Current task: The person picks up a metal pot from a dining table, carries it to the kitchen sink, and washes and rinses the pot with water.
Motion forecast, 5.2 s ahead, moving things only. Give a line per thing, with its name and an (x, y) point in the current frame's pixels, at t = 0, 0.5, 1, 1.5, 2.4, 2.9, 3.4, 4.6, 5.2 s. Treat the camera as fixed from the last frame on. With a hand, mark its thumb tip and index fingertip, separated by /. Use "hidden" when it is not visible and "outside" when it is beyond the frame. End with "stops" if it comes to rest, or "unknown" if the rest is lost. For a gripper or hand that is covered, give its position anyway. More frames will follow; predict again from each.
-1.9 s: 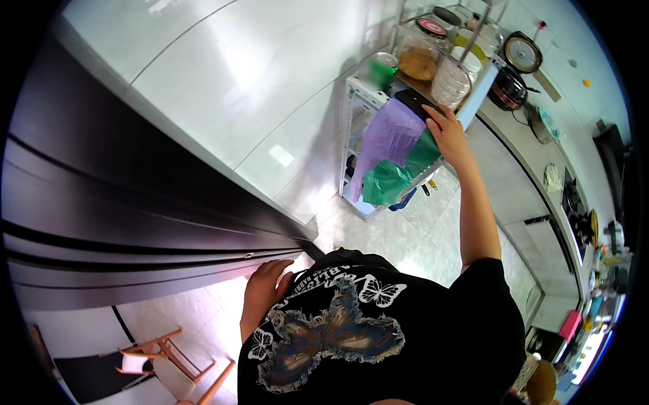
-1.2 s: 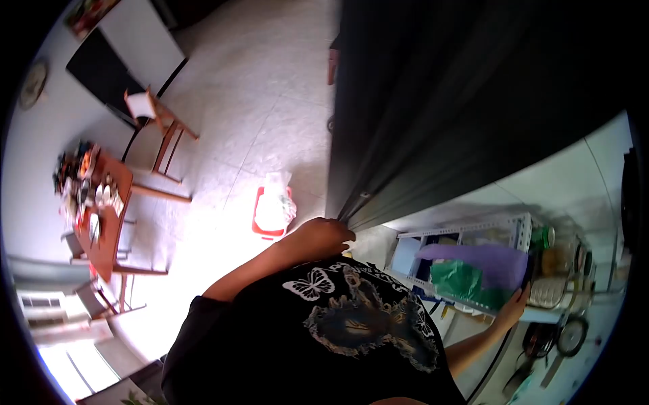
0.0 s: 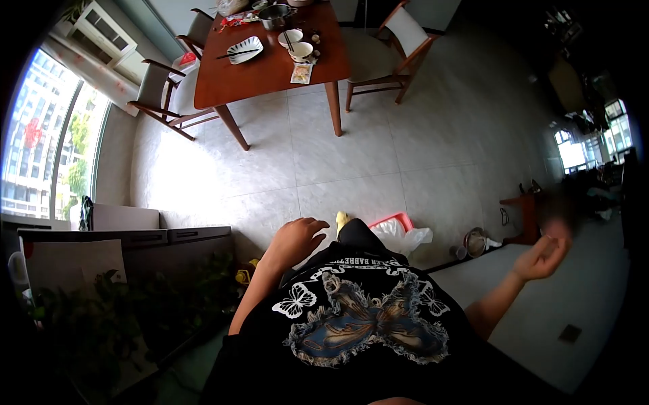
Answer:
wooden chair with grey cushions: (385, 53) (385, 53) (385, 53) (385, 53) (384, 39) (392, 31) (402, 23) (381, 28) (357, 14)
left hand: (323, 236)/(326, 227) (341, 114)/(342, 110) (313, 65)/(314, 65) (297, 30)/(297, 30) (339, 31)/(338, 32) (402, 28)/(401, 29) (425, 37)/(429, 49) (417, 42)/(421, 43) (385, 15)/(387, 16)
right hand: (554, 234)/(558, 222) (496, 83)/(493, 77) (389, 9)/(385, 7) (338, 7)/(333, 6) (415, 22)/(413, 16) (430, 26)/(427, 26) (445, 12)/(440, 12) (393, 3)/(393, 4) outside

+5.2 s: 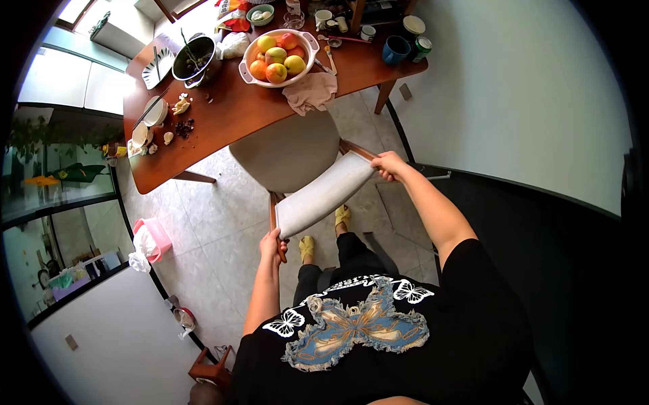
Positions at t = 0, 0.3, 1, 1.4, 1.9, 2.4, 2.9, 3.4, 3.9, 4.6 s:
wooden chair with grey cushions: (304, 172) (333, 150) (351, 142) (332, 153) (224, 113) stops
bunch of grapes on a stem: (196, 64) (196, 64) (196, 64) (196, 64) (196, 64) (196, 64) (195, 69) (188, 65) (190, 66) (172, 54)
left hand: (277, 228)/(279, 232) (298, 193)/(297, 196) (323, 186)/(311, 179) (239, 213)/(246, 209) (167, 198)/(174, 194) (154, 162)/(159, 160) (156, 148)/(160, 145) (153, 151)/(156, 148) (153, 152)/(157, 150) (152, 134)/(155, 131)
right hand: (373, 164)/(375, 165) (404, 151)/(406, 153) (426, 151)/(429, 146) (393, 158)/(398, 139) (265, 142)/(262, 131) (187, 62)/(188, 57) (186, 63)/(190, 61) (179, 53)/(182, 50) (177, 54)/(181, 45) (169, 42)/(169, 41)

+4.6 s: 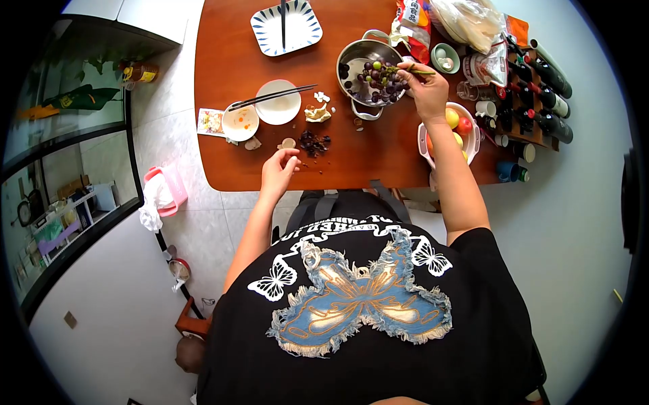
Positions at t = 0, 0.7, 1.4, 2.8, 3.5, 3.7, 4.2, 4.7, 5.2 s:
bunch of grapes on a stem: (383, 79) (456, 92) (495, 153) (477, 150) (471, 144) stops
handful of loose dark grapes: (346, 77) (346, 77) (346, 77) (346, 77) (346, 77) (346, 77) (355, 90) (372, 94) (378, 80)
left hand: (295, 158)/(298, 154) (333, 155)/(338, 152) (360, 158)/(363, 157) (358, 161)/(361, 159) (342, 152)/(345, 150) (321, 156)/(325, 152) (300, 165)/(302, 160) (303, 159)/(306, 155) (303, 167)/(305, 162)
right hand: (402, 71)/(401, 66) (495, 98)/(495, 92) (517, 160)/(518, 158) (457, 164)/(458, 152) (401, 105)/(398, 92) (362, 77)/(358, 62) (354, 92)/(354, 87) (382, 100)/(375, 97) (380, 83)/(379, 77)

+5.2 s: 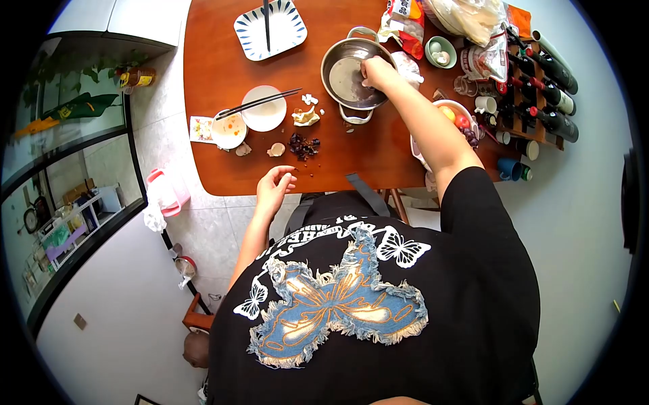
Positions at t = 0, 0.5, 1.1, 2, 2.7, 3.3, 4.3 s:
small two-handled steel pot: (358, 75) (358, 75) (358, 75) (358, 75) (358, 75) (362, 75) (215, 203)
handful of loose dark grapes: (366, 79) (373, 73) (462, 115) (462, 117) (461, 123) hidden hidden
left hand: (289, 175)/(292, 169) (293, 178)/(296, 173) (312, 165)/(315, 161) (296, 172)/(298, 166) (301, 173)/(303, 167) (269, 207)/(270, 200) (206, 280)/(206, 273)
right hand: (369, 83)/(367, 76) (371, 81)/(370, 75) (458, 122)/(458, 108) (466, 118)/(463, 110) (416, 109)/(416, 103) (371, 100)/(370, 100) (246, 230)/(248, 234)

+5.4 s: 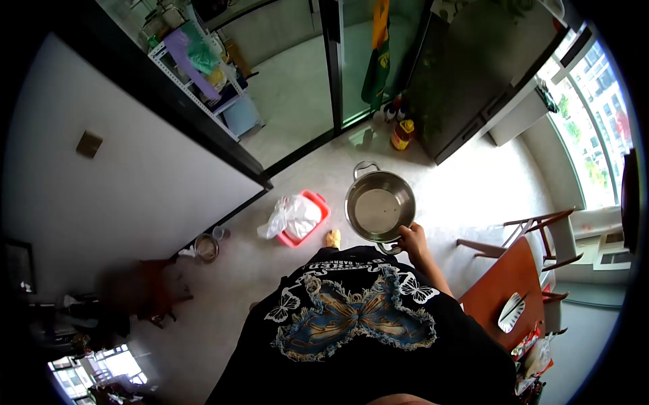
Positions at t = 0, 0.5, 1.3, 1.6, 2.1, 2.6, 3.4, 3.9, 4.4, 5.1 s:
small two-handled steel pot: (380, 207) (336, 104) (297, 26) (303, 19) (317, 8) outside outside outside outside outside
black-framed sliding glass door: (370, 61) (370, 61) (404, 34) (435, 38) (435, 38) (435, 38) (435, 38) hidden hidden hidden
grey kitchen drawer with black trim: hidden hidden (341, 3) (341, 3) (341, 3) (341, 3) (341, 3) outside outside hidden
left hand: (271, 306)/(266, 309) (295, 44)/(292, 43) (343, 12)/(331, 1) outside outside outside outside outside outside outside
right hand: (400, 228)/(397, 229) (359, 115)/(359, 118) (317, 24)/(317, 29) (311, 29)/(310, 33) (320, 15)/(320, 18) outside outside outside outside outside

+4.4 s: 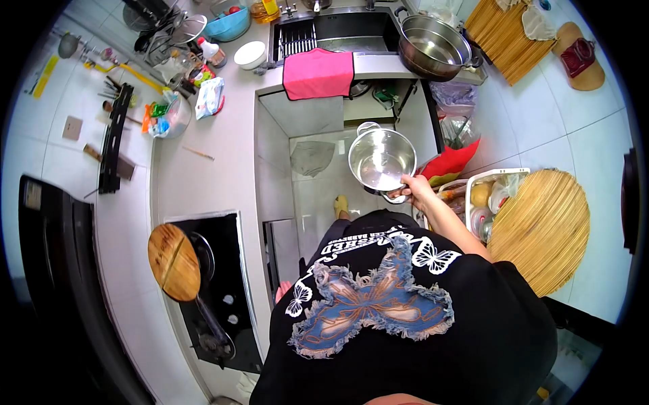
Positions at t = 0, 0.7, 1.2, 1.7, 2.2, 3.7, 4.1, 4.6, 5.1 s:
small two-handled steel pot: (382, 160) (328, 97) (314, 44) (262, 79) (274, 124) (334, 67) (318, 32) (316, 14) (323, 4)
grey cabinet door with black edge: (418, 124) (418, 124) (418, 124) (417, 104) (413, 95) (407, 73) (393, 36) (393, 36) hidden
left hand: (277, 285)/(281, 281) (264, 127)/(271, 126) (285, 44)/(288, 46) (243, 99)/(245, 95) (257, 155)/(256, 148) (330, 90)/(326, 90) (308, 55)/(303, 53) (295, 33)/(297, 32) (304, 21)/(306, 22)
right hand: (401, 179)/(397, 185) (352, 102)/(353, 103) (340, 32)/(336, 32) (416, 82)/(428, 75) (421, 104)/(425, 104) (373, 79)/(370, 77) (383, 73)/(376, 80) (386, 5)/(376, 10) outside

